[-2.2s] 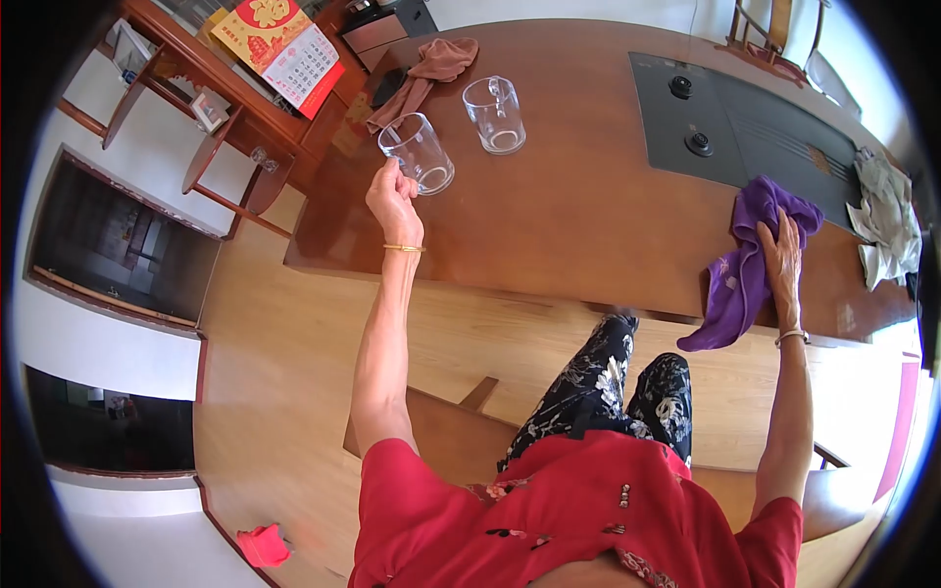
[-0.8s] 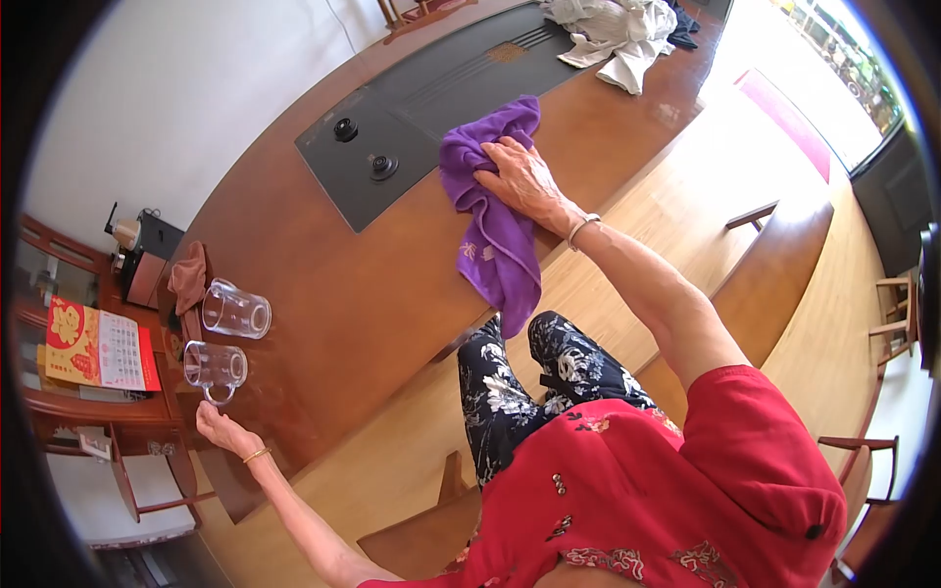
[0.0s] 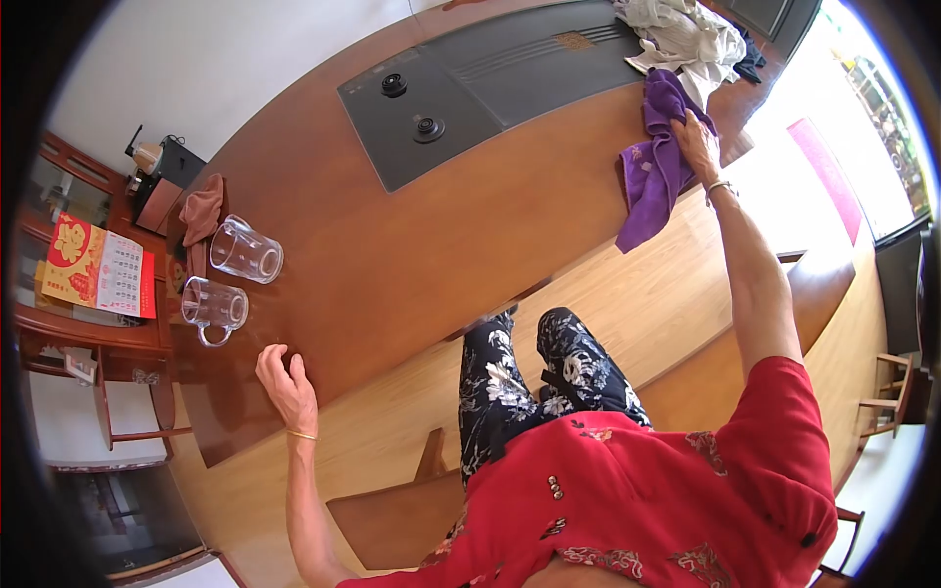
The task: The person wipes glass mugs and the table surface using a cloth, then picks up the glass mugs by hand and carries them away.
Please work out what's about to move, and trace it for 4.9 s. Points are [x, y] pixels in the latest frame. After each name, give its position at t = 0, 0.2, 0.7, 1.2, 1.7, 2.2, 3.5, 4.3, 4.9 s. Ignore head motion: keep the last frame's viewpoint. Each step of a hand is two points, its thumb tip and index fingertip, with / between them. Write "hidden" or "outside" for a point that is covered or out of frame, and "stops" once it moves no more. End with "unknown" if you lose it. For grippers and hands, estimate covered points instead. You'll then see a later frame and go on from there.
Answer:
purple cloth: [659, 154] [626, 150] [415, 264] [580, 198] [643, 174] [612, 179] [622, 175] stops
right hand: [669, 120]/[682, 110] [621, 103]/[630, 94] [417, 273]/[403, 240] [613, 204]/[603, 183] [625, 208]/[654, 159] [602, 213]/[611, 158] [601, 215]/[598, 167] stops

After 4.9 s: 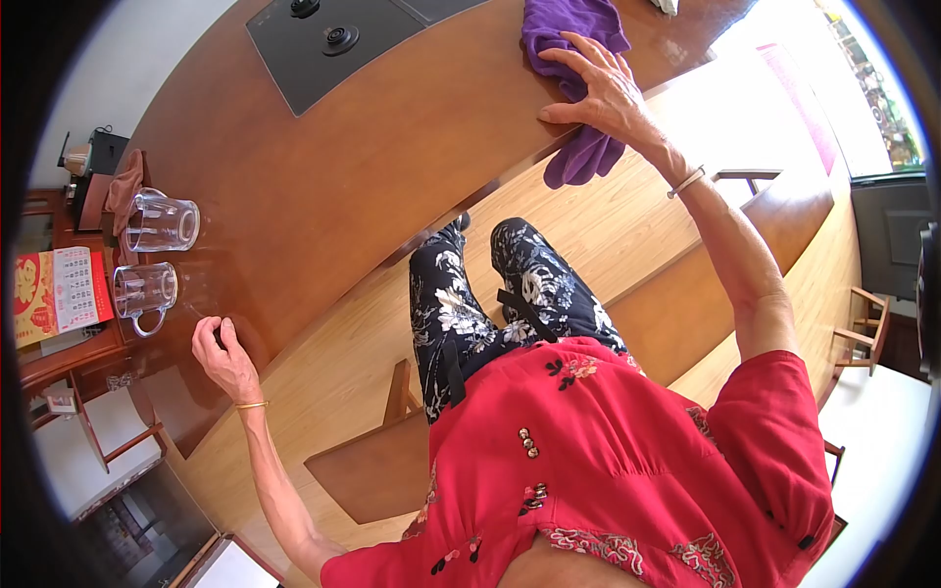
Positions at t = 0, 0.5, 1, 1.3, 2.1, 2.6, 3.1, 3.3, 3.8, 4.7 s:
purple cloth: [576, 65] [576, 63] [575, 63] [574, 62] [574, 63] [572, 63] [571, 63] [570, 61] [568, 62] [363, 147]
right hand: [546, 113]/[546, 53] [546, 110]/[544, 51] [547, 111]/[543, 51] [550, 110]/[543, 52] [552, 107]/[545, 52] [549, 108]/[544, 50] [549, 109]/[544, 52] [549, 112]/[544, 53] [548, 111]/[542, 51] [376, 239]/[342, 196]

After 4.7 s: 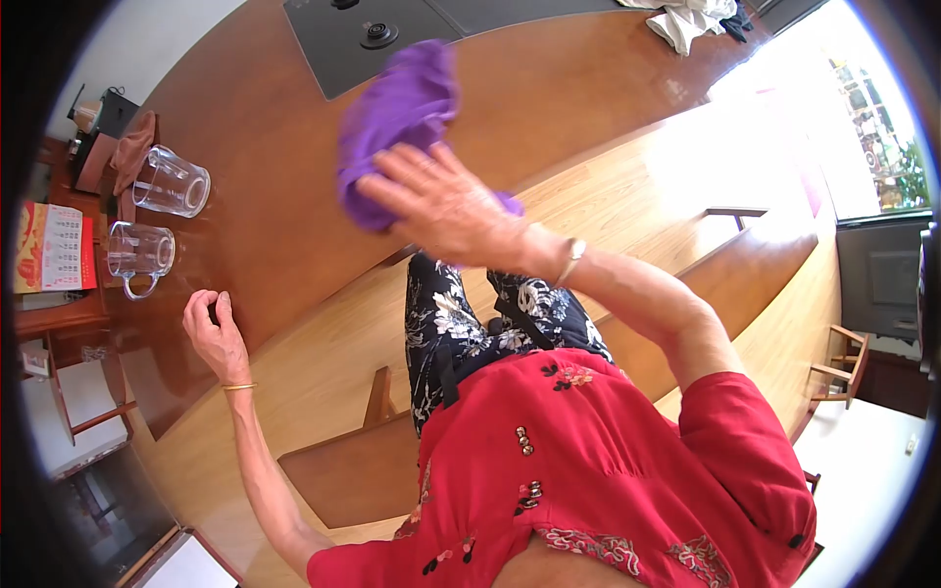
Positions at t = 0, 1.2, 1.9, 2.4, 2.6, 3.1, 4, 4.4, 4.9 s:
purple cloth: [400, 135] [385, 156] [251, 247] [315, 186] stops
left hand: [221, 295]/[213, 296] [217, 300]/[208, 304] [202, 307]/[188, 309] [203, 310]/[194, 311] stops
right hand: [398, 227]/[373, 179] [356, 169]/[345, 102] [250, 289]/[235, 279] [273, 180]/[274, 160] [272, 174]/[264, 150] unknown

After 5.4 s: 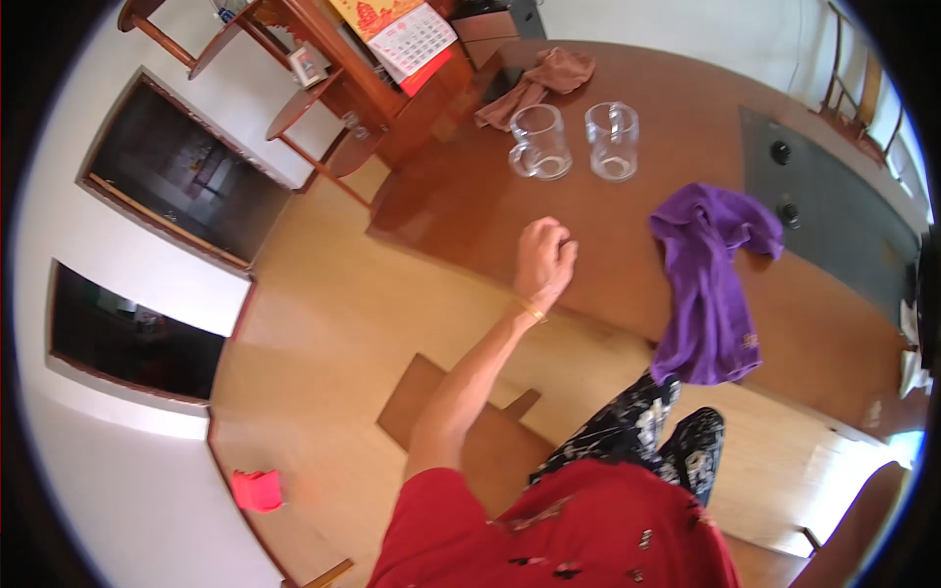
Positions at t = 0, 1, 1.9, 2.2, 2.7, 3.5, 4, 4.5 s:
purple cloth: [706, 275] [706, 275] [706, 275] [706, 275] [706, 275] [706, 275] [706, 275] [727, 277]
clear glass mug: [612, 141] [612, 141] [612, 141] [612, 141] [612, 137] [636, 164] [651, 189] [658, 196]
left hand: [570, 243]/[563, 239] [569, 245]/[563, 241] [569, 248]/[564, 243] [581, 243]/[574, 223] [644, 166]/[585, 135] [660, 180]/[610, 147] [634, 182]/[625, 175] [636, 161]/[636, 154]

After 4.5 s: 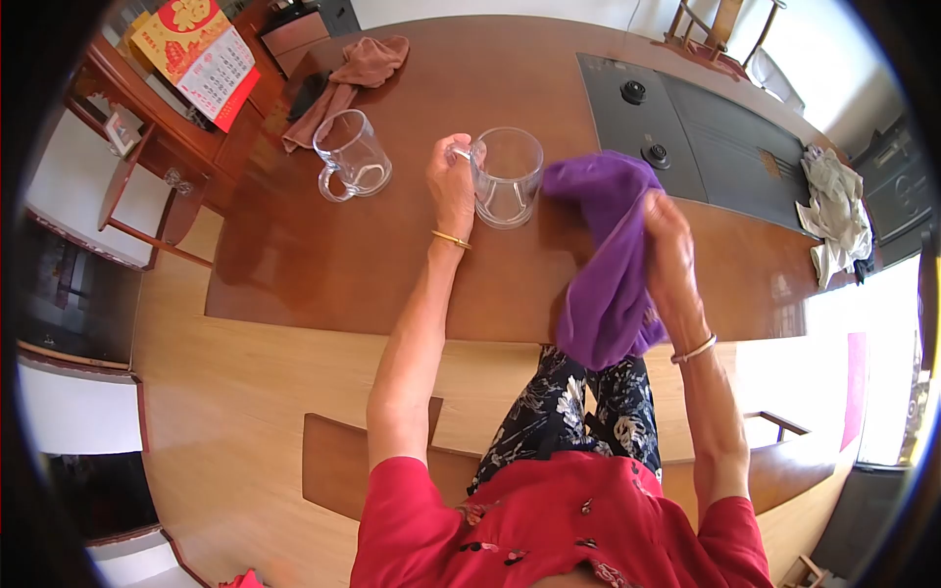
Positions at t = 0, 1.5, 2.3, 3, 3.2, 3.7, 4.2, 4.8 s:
purple cloth: [612, 250] [593, 165] [579, 186] [577, 210] [576, 209] [585, 201] stops
clear glass mug: [506, 176] [527, 142] [530, 135] [523, 124] [516, 127] [510, 138] stops
left hand: [472, 144]/[470, 136] [489, 157]/[479, 144] [535, 182]/[521, 177] [508, 159]/[495, 122] [509, 164]/[487, 124] [526, 169]/[474, 122] [531, 175]/[482, 122] [539, 171]/[488, 128]
right hand: [643, 198]/[633, 196] [585, 135]/[570, 142] [536, 171]/[547, 153] [525, 156]/[548, 149] [527, 166]/[539, 148] [549, 165]/[555, 156] [545, 144]/[569, 153] [560, 179]/[552, 121]

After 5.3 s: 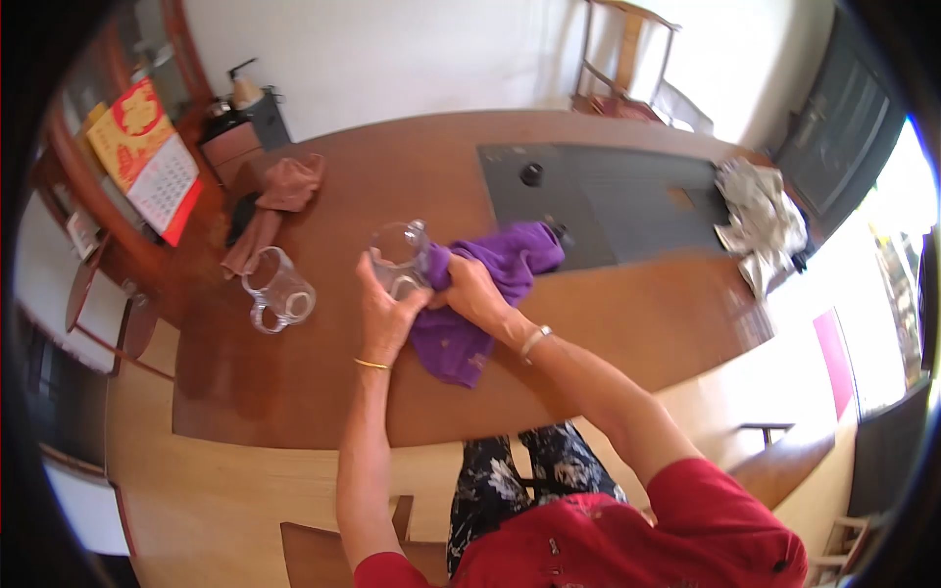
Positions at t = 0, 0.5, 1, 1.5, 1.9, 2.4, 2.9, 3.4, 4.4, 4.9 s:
purple cloth: [473, 294] [437, 323] [427, 310] [455, 305] [467, 300] [427, 274] [449, 276] [488, 314] [503, 314] [507, 322]
clear glass mug: [279, 290] [279, 290] [279, 290] [279, 290] [279, 290] [279, 290] [279, 290] [279, 290] [280, 285] [323, 358]
clear glass mug: [400, 259] [388, 253] [387, 238] [392, 253] [391, 256] [387, 262] [390, 254] [385, 256] [383, 270] [383, 270]
left hand: [430, 290]/[383, 253] [415, 279]/[364, 252] [391, 275]/[390, 257] [410, 293]/[361, 253] [413, 291]/[359, 255] [410, 288]/[366, 254] [413, 289]/[361, 256] [415, 290]/[361, 252] [258, 306]/[268, 312] [327, 398]/[347, 415]
right hand: [435, 306]/[438, 275] [427, 294]/[418, 267] [394, 286]/[410, 229] [422, 289]/[421, 269] [439, 276]/[430, 268] [389, 232]/[383, 217] [424, 235]/[429, 235] [476, 344]/[461, 318] [514, 339]/[500, 314] [516, 337]/[513, 324]

